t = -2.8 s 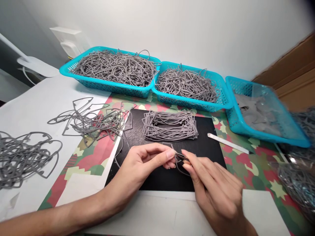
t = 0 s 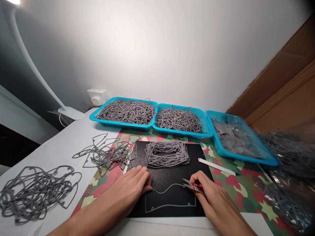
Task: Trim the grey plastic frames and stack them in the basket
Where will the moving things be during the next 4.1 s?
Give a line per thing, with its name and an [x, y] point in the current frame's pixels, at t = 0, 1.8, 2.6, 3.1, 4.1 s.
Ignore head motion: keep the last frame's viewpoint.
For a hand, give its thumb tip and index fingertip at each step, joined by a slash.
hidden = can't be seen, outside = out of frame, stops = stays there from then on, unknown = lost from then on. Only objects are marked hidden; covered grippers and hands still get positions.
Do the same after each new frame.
red-handled thread snips: [195, 187] hidden hidden [221, 218] [240, 206]
grey plastic frame: [170, 198] hidden hidden [180, 225] [201, 201]
left hand: [150, 184]/[145, 190] [114, 157]/[117, 149] [129, 150]/[128, 156] [135, 161]/[140, 157] [179, 177]/[179, 179]

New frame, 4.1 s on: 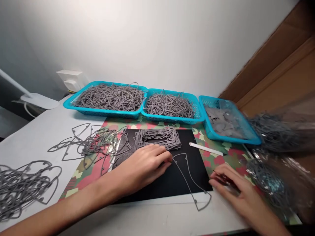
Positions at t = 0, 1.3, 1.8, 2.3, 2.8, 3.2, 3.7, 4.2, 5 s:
red-handled thread snips: [225, 182] [196, 159] [187, 160] [195, 158] [193, 147] [185, 130] [189, 129] [138, 181] [165, 189]
grey plastic frame: [191, 182] [168, 170] [167, 170] [167, 166] [165, 156] [158, 136] hidden hidden hidden
grey plastic frame: hidden hidden hidden hidden hidden [126, 161] [126, 161] [125, 161] [138, 187]
left hand: [169, 162]/[170, 163] [143, 160]/[140, 161] [143, 158]/[141, 163] [140, 162]/[142, 158] [143, 149]/[144, 149] [142, 130]/[139, 129] [130, 127]/[127, 128] [125, 148]/[128, 142] [121, 137]/[124, 139]
right hand: [212, 180]/[214, 182] [187, 159]/[188, 161] [190, 161]/[185, 163] [184, 156]/[183, 157] [181, 142]/[185, 150] [174, 126]/[179, 136] [180, 125]/[181, 126] [144, 175]/[134, 175] unknown

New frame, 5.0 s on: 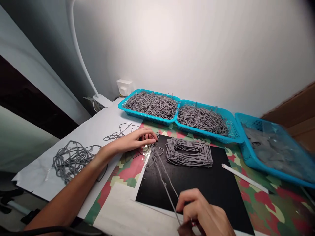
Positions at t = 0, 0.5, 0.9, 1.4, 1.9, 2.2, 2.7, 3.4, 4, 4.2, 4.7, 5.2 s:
red-handled thread snips: [200, 208] [242, 232] [245, 193] [255, 218] [226, 200] [220, 181] [234, 183] [235, 177] [236, 174] [236, 174] [237, 178] [251, 194]
grey plastic frame: [175, 194] [198, 234] [203, 198] [200, 208] [201, 210] [199, 201] [201, 199] [204, 183] [207, 178] [208, 179] [209, 180] [200, 179]
left hand: [157, 140]/[157, 143] [174, 165]/[169, 163] outside/[203, 214] [177, 213]/[180, 200] [184, 205]/[177, 196] [182, 190]/[175, 189] [182, 192]/[183, 185] [187, 171]/[181, 176] [188, 165]/[178, 174] [189, 165]/[179, 175] [188, 165]/[179, 174] [168, 178]/[174, 182]

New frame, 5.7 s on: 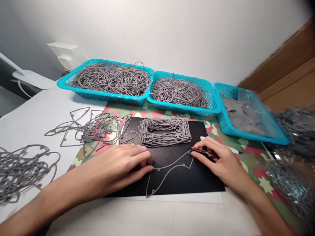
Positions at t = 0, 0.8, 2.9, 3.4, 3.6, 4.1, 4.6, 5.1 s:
red-handled thread snips: [206, 153] [204, 141] hidden [196, 159] [195, 167] [196, 158] stops
grey plastic frame: [168, 171] [170, 153] hidden hidden hidden hidden hidden hidden
grey plastic frame: hidden hidden hidden [164, 189] [165, 189] [164, 183] [165, 181] [164, 181]
left hand: [149, 168]/[146, 172] [146, 148]/[143, 151] [118, 138]/[117, 138] [145, 172]/[133, 171] [146, 167]/[132, 172] [146, 180]/[136, 176] [139, 171]/[135, 174] [139, 176]/[136, 172]
right hand: [192, 151]/[194, 151] [191, 137]/[192, 140] unknown

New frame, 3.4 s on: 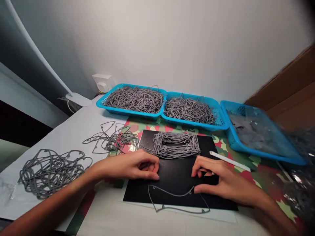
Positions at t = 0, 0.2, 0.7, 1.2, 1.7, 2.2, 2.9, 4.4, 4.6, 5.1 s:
red-handled thread snips: [207, 172] [206, 181] [206, 171] [206, 171] [208, 171] [210, 169] [210, 142] [189, 197] [201, 198] [213, 180]
grey plastic frame: [177, 200] [177, 200] [177, 194] [177, 192] [177, 192] [173, 192] [175, 155] hidden hidden hidden
grey plastic frame: hidden hidden hidden hidden hidden hidden hidden [166, 187] [169, 183] [177, 179]
left hand: [161, 180]/[150, 179] [162, 175]/[149, 179] [161, 188]/[152, 184] [154, 179]/[150, 182] [154, 184]/[151, 181] [158, 185]/[152, 186] [161, 150]/[154, 158] [152, 175]/[153, 174] [150, 175]/[152, 174] [149, 175]/[151, 180]
right hand: [193, 190]/[196, 182] [193, 184]/[197, 186] [196, 175]/[200, 179] [195, 173]/[200, 176] [199, 175]/[200, 176] [195, 173]/[195, 174] [199, 141]/[194, 143] [188, 204]/[181, 209] [203, 203]/[201, 208] [200, 184]/[209, 191]

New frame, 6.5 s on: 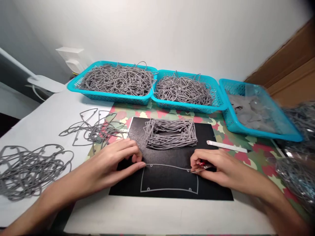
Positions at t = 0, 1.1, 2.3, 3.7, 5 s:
red-handled thread snips: [202, 166] [202, 123] [135, 192] [232, 180] [211, 161]
grey plastic frame: [170, 178] [170, 131] hidden hidden hidden
grey plastic frame: hidden hidden [115, 202] [183, 183] [177, 176]
left hand: [138, 164]/[136, 169] [152, 122]/[152, 125] [105, 212]/[106, 208] [177, 178]/[177, 168] [164, 184]/[153, 187]
right hand: [193, 168]/[197, 172] [191, 119]/[191, 125] [118, 207]/[118, 197] [217, 175]/[212, 182] [197, 156]/[201, 161]

